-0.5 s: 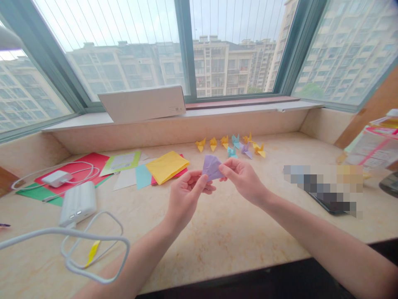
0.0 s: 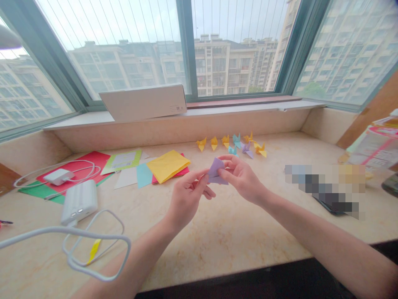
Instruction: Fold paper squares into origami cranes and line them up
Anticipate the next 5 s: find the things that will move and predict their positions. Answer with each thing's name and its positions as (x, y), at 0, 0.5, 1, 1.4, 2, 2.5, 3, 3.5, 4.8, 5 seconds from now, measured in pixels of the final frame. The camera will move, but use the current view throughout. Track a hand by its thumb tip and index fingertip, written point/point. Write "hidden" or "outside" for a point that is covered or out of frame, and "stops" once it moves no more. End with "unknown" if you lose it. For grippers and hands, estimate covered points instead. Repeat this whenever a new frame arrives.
purple origami paper: (217, 172) (219, 177) (222, 176) (219, 174) (218, 178) (213, 170) (213, 168) (214, 169) (209, 168) (210, 168)
left hand: (211, 176)/(211, 172) (207, 173)/(214, 175) (214, 178)/(212, 172) (214, 178)/(218, 189) (216, 180)/(219, 197) (208, 172)/(210, 166) (214, 178)/(210, 164) (215, 180)/(213, 170) stops
right hand: (218, 171)/(217, 163) (222, 170)/(225, 173) (224, 168)/(219, 173) (220, 169)/(219, 154) (216, 173)/(215, 171) (220, 173)/(213, 166) (219, 175)/(213, 160) (223, 167)/(221, 156) (218, 179)/(209, 173) (220, 178)/(212, 177)

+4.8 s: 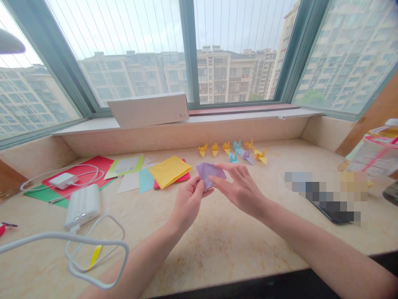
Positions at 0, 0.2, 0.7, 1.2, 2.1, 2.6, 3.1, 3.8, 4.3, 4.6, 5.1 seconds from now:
purple origami paper: (210, 174) (211, 174) (212, 174) (212, 177) (220, 181) (222, 182) (222, 183) (219, 185) (219, 190) (222, 192) (218, 190)
left hand: (209, 179)/(213, 177) (210, 180)/(215, 179) (207, 178)/(209, 170) (214, 185)/(211, 171) (217, 191)/(215, 172) (218, 192)/(216, 172) (219, 190)/(214, 173) (218, 190)/(214, 171) (203, 179)/(216, 180) (215, 187)/(214, 173) (215, 186)/(215, 177)
right hand: (219, 185)/(210, 179) (221, 184)/(214, 183) (216, 186)/(213, 186) (221, 176)/(217, 177) (221, 173)/(222, 170) (222, 175)/(221, 174) (221, 177)/(222, 167) (224, 173)/(219, 170) (220, 175)/(222, 172) (219, 181)/(219, 173) (221, 188)/(217, 169)

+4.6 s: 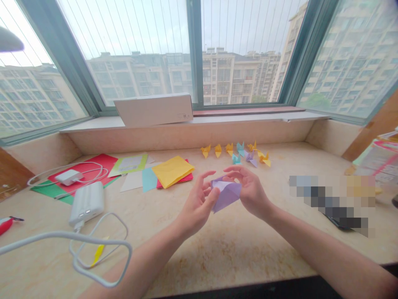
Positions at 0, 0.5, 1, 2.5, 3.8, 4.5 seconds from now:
purple origami paper: (226, 194) (222, 191) (225, 194) (226, 197) (223, 213) (225, 212)
left hand: (219, 188)/(218, 174) (220, 187)/(219, 178) (227, 197)/(221, 182) (222, 192)/(225, 181) (217, 183)/(220, 189) (214, 183)/(216, 201)
right hand: (223, 182)/(223, 174) (226, 189)/(221, 170) (224, 185)/(222, 176) (225, 177)/(219, 184) (213, 204)/(204, 198) (214, 202)/(212, 170)

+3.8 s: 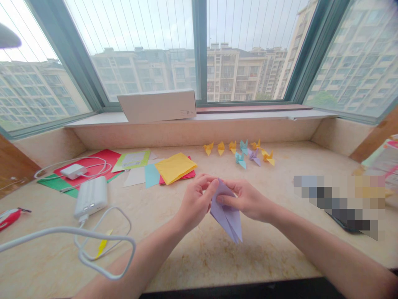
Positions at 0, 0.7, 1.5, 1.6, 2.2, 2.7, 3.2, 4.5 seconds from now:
purple origami paper: (226, 211) (228, 209) (228, 210) (228, 210) (228, 209) (227, 209) (229, 205) (218, 187)
left hand: (220, 180)/(223, 187) (218, 180)/(219, 198) (219, 181)/(221, 195) (218, 181)/(219, 196) (219, 180)/(220, 193) (210, 177)/(215, 194) (216, 178)/(216, 183) (221, 183)/(220, 182)
right hand: (217, 201)/(207, 195) (218, 200)/(216, 167) (217, 200)/(214, 167) (217, 200)/(214, 167) (218, 199)/(213, 169) (219, 200)/(213, 169) (220, 197)/(215, 170) (226, 183)/(220, 180)

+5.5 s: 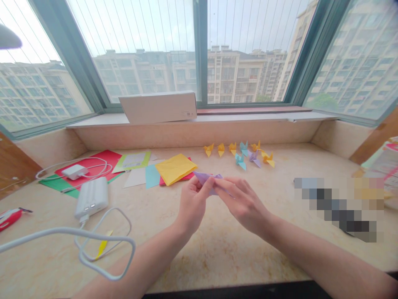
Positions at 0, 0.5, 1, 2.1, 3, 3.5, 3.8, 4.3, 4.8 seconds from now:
purple origami paper: (210, 183) (212, 187) (214, 188) (215, 192) (219, 181) stops
left hand: (215, 178)/(216, 177) (211, 177)/(214, 180) (214, 179)/(215, 181) (218, 182)/(215, 188) (208, 173)/(212, 178) (203, 171)/(208, 173) (203, 171)/(208, 175) (202, 172)/(203, 174) (203, 171)/(208, 173)
right hand: (224, 196)/(210, 184) (224, 196)/(211, 187) (220, 184)/(222, 183) (221, 184)/(220, 184) (221, 184)/(220, 173) (221, 185)/(222, 168) stops

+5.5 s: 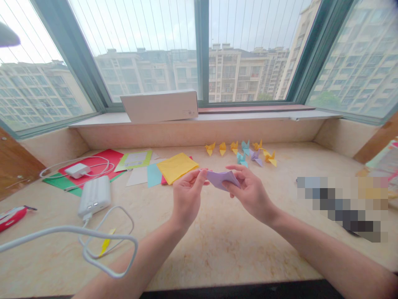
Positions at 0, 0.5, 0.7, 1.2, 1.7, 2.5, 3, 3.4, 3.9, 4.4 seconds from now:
purple origami paper: (223, 179) (221, 180) (222, 179) (222, 179) (221, 178) (220, 180) (216, 179) (219, 174) (213, 175) (220, 175)
left hand: (207, 170)/(210, 171) (205, 170)/(209, 172) (205, 169)/(210, 171) (203, 168)/(209, 170) (200, 167)/(206, 169) (204, 168)/(207, 173) (215, 174)/(218, 177) (221, 179)/(232, 181) (217, 175)/(218, 176) (220, 179)/(228, 182)
right hand: (224, 184)/(225, 169) (222, 184)/(223, 170) (223, 184)/(225, 169) (224, 182)/(226, 168) (224, 182)/(226, 166) (223, 184)/(225, 165) (222, 185)/(224, 167) (231, 183)/(224, 180) (226, 188)/(221, 179) (226, 180)/(224, 175)

